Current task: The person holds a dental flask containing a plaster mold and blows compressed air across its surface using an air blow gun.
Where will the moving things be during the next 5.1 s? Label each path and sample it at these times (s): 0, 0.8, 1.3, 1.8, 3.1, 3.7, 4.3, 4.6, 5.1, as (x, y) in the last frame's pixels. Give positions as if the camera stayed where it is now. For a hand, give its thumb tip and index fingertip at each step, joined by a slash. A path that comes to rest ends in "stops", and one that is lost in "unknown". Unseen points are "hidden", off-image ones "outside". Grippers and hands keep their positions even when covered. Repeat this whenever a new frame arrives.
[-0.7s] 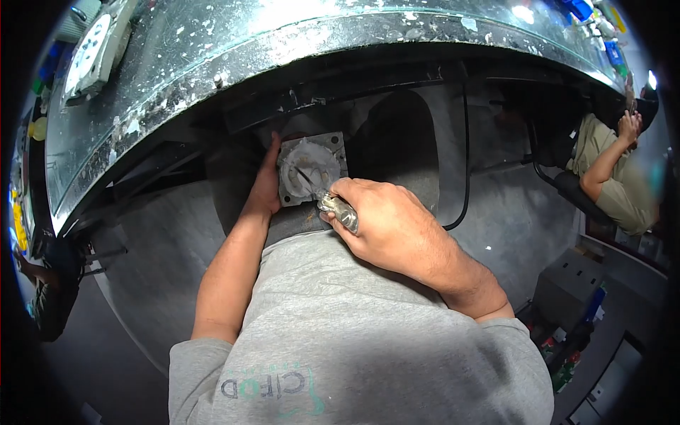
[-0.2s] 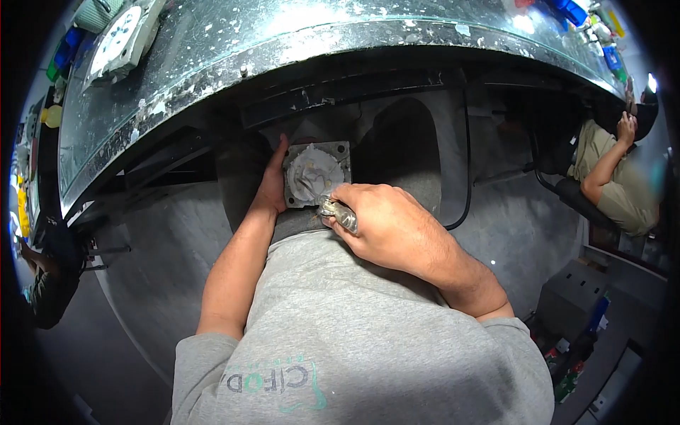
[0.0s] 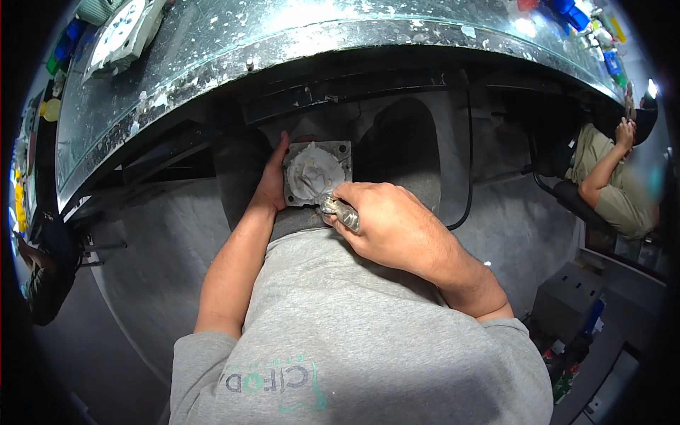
square metal dental flask with raised plaster mold: (318, 172) (319, 174) (319, 174) (319, 171) outside outside stops
metal air blow gun: (339, 210) (342, 211) (342, 218) (360, 239) (483, 8) (410, 19) (457, 40) (531, 67) (475, 2)
right hand: (331, 217)/(342, 208) (331, 221)/(342, 211) (332, 229)/(345, 218) (354, 256)/(365, 242) (448, 38)/outside (405, 75)/(400, 12) (441, 79)/(426, 15) (508, 99)/(484, 35) (443, 25)/outside

